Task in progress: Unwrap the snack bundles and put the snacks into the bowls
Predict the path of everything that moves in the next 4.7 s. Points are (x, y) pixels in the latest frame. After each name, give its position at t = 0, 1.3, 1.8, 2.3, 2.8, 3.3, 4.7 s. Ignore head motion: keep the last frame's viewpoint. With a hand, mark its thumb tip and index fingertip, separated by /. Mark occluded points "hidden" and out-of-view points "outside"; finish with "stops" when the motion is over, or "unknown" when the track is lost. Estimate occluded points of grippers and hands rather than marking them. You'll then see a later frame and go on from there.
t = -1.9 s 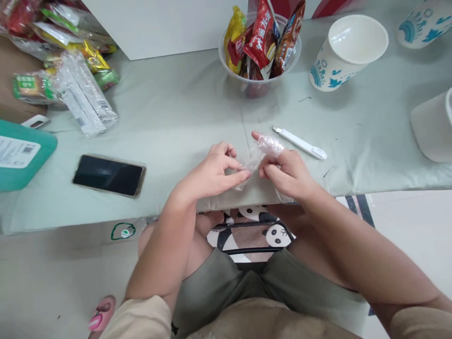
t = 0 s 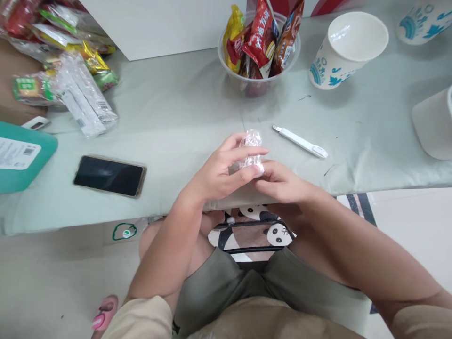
small piece of clear cling film: (252, 153) (232, 146) (245, 149) (243, 133) (345, 49) (345, 49) hidden
left hand: (261, 169)/(268, 156) (250, 155)/(239, 129) (269, 155)/(253, 147) (277, 123)/(260, 129) (363, 26)/outside (300, 89)/(284, 91) (87, 130)/(82, 136)
right hand: (255, 186)/(260, 189) (257, 148)/(247, 153) (249, 147)/(250, 146) (290, 106)/(286, 121) (346, 82)/(337, 95) (326, 73)/(298, 110) unknown

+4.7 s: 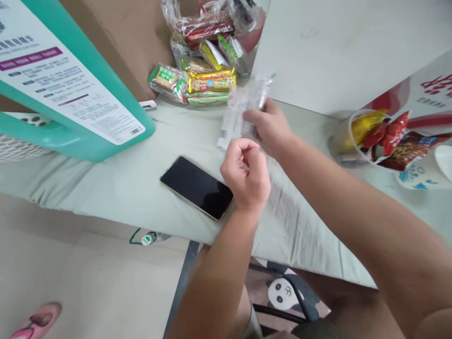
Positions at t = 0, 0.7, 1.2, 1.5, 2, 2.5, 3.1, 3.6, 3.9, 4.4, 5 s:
bundle of white and green snack packets: hidden (368, 213) (362, 203) (365, 205) (355, 199) (352, 202) (360, 199) (358, 203) (356, 197) (349, 185) (341, 170)
large sheet of clear cling film: hidden (371, 221) (367, 204) (368, 204) (359, 197) (355, 200) (365, 194) (363, 198) (361, 191) (352, 182) (340, 170)
white utility knife: (377, 223) (377, 223) (377, 223) (377, 223) (377, 223) (370, 213) (382, 226) (382, 229) (380, 234) (367, 230) (355, 234)
left hand: (255, 149)/(259, 156) (378, 204)/(346, 177) (360, 188)/(347, 175) (358, 199)/(354, 191) (337, 216)/(353, 197) (335, 207)/(342, 199) (340, 211)/(350, 206) (337, 212)/(349, 209) (336, 207)/(345, 203) (329, 195)/(338, 189) (326, 166)/(320, 165)

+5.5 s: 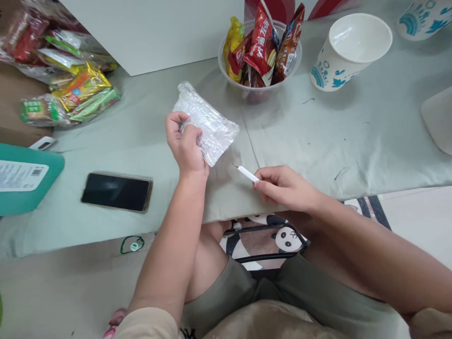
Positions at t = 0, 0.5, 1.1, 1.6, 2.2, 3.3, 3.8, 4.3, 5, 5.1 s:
bundle of white and green snack packets: (206, 123) (249, 142) (240, 144) (244, 166) (251, 165) (254, 167) (241, 164) (239, 163) (240, 158) (241, 156)
large sheet of clear cling film: (207, 123) (252, 140) (243, 151) (238, 180) (264, 163) (248, 172) (240, 163) (234, 165) (241, 164) (240, 165)
white utility knife: (254, 179) (308, 138) stops
left hand: (196, 119)/(187, 124) (245, 151)/(246, 143) (234, 137)/(230, 120) (254, 164)/(254, 132) (255, 169)/(256, 139) (253, 154)/(249, 139) (222, 155)/(222, 147) (196, 152)/(200, 141) (232, 152)/(231, 130) (238, 158)/(240, 135)
right hand: (254, 183)/(261, 192) (289, 145)/(288, 129) (258, 183)/(252, 186) (272, 154)/(268, 151) (308, 121)/(312, 125) (297, 129)/(288, 109) (264, 163)/(248, 153) (271, 163)/(263, 169) (254, 180)/(250, 170) (250, 181)/(244, 170)

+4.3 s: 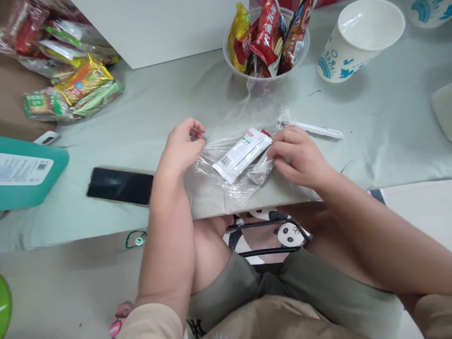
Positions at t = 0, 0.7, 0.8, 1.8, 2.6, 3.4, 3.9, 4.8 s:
bundle of white and green snack packets: (244, 156) (244, 150) (246, 148) (237, 156) (237, 156) (235, 149) (226, 152) (258, 120)
large sheet of clear cling film: (239, 158) (245, 156) (243, 158) (238, 151) (252, 154) (225, 158) stops
left hand: (200, 145)/(204, 134) (236, 144)/(235, 122) (242, 151)/(245, 127) (194, 123)/(192, 124) (226, 128)/(223, 110) (231, 155)/(239, 126) (225, 154)/(234, 132) (277, 109)/(240, 91)
right hand: (275, 156)/(268, 162) (259, 173)/(255, 162) (255, 174)/(249, 162) (289, 177)/(272, 186) (290, 134)/(290, 117) (255, 160)/(253, 155) (258, 160)/(254, 155) (269, 148)/(266, 136)

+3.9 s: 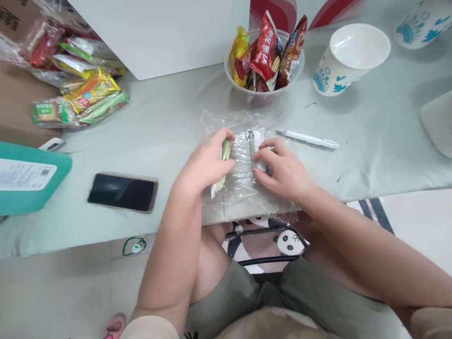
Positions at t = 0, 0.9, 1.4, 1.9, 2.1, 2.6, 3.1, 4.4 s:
bundle of white and green snack packets: (226, 160) (257, 132) (248, 5) (281, 9) (284, 25) (274, 48) (274, 48) outside
clear plastic bowl of snacks: (264, 67) (264, 67) (264, 67) (264, 67) (264, 67) (264, 67) (255, 71) outside
left hand: (226, 162)/(234, 141) (275, 123)/(240, 104) outside (303, 38)/outside (296, 53)/(288, 18) (262, 9)/outside (234, 73)/(231, 72) outside
right hand: (257, 169)/(253, 164) (268, 158)/(264, 147) (279, 143)/(274, 132) (280, 138)/(275, 128) (279, 138)/(274, 128) (288, 129)/(284, 120) (287, 127)/(283, 119) (324, 111)/(323, 100)

